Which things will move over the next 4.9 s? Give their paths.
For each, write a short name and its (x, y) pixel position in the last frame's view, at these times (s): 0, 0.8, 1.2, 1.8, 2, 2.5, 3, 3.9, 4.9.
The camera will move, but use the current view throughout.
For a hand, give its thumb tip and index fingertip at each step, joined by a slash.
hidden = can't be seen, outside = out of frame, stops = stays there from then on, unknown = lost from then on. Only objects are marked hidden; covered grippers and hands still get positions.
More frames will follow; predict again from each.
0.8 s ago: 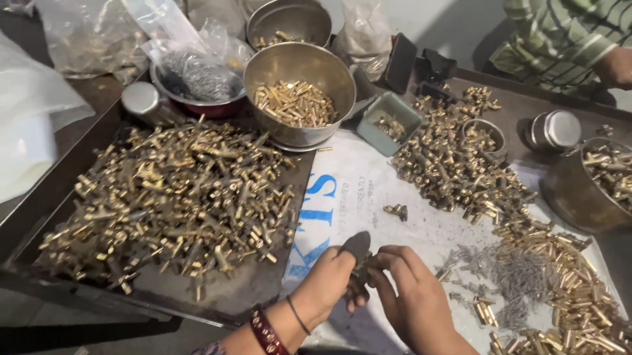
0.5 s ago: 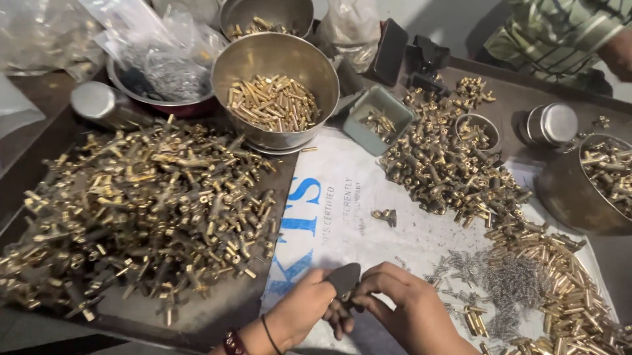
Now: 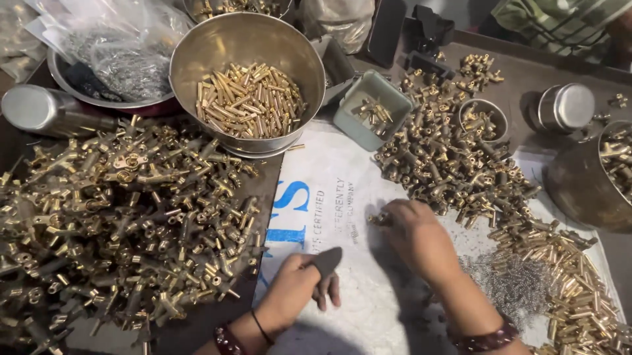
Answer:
handful of brass fittings: (341, 300) (351, 279) (366, 288) (358, 292) (349, 276) (355, 268) (359, 274) (351, 292) (345, 297)
left hand: (335, 261)/(334, 288) (363, 295)/(364, 288) (368, 309)/(381, 298) (365, 307)/(368, 298) (360, 288)/(377, 272) (370, 281)/(378, 271) (371, 289)/(372, 283) (352, 251)/(363, 285) (349, 264)/(361, 284)
right hand: (383, 235)/(384, 214) (370, 236)/(368, 226) (398, 301)/(399, 289) (398, 320)/(387, 297) (395, 314)/(382, 276) (475, 228)/(489, 225) (379, 267)/(373, 262) (445, 343)/(438, 326) (372, 292)/(372, 281)

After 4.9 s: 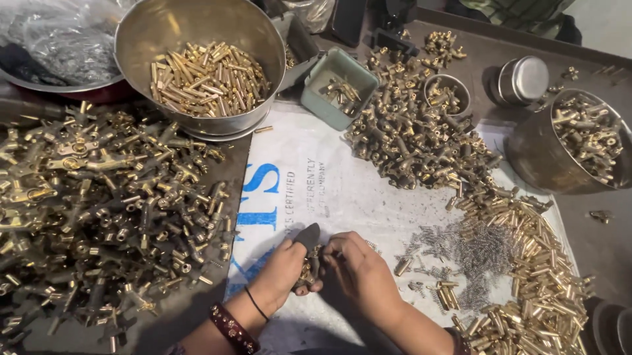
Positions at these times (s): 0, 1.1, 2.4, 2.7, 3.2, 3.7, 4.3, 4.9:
handful of brass fittings: (308, 270) (303, 278) (332, 251) (326, 245) (318, 256) (310, 267) (306, 257) (302, 267)
left hand: (310, 238)/(323, 256) (313, 235)/(320, 268) (324, 272)/(333, 245) (321, 262)/(331, 232) (336, 243)/(331, 243) (322, 241)/(330, 259) (311, 227)/(327, 248) (308, 225)/(319, 249)
right hand: (332, 261)/(331, 250) (464, 177)/(467, 171) (341, 270)/(329, 256) (335, 261)/(323, 250) (376, 164)/(375, 144) (436, 238)/(436, 228) (443, 261)/(449, 250) (322, 251)/(319, 241)

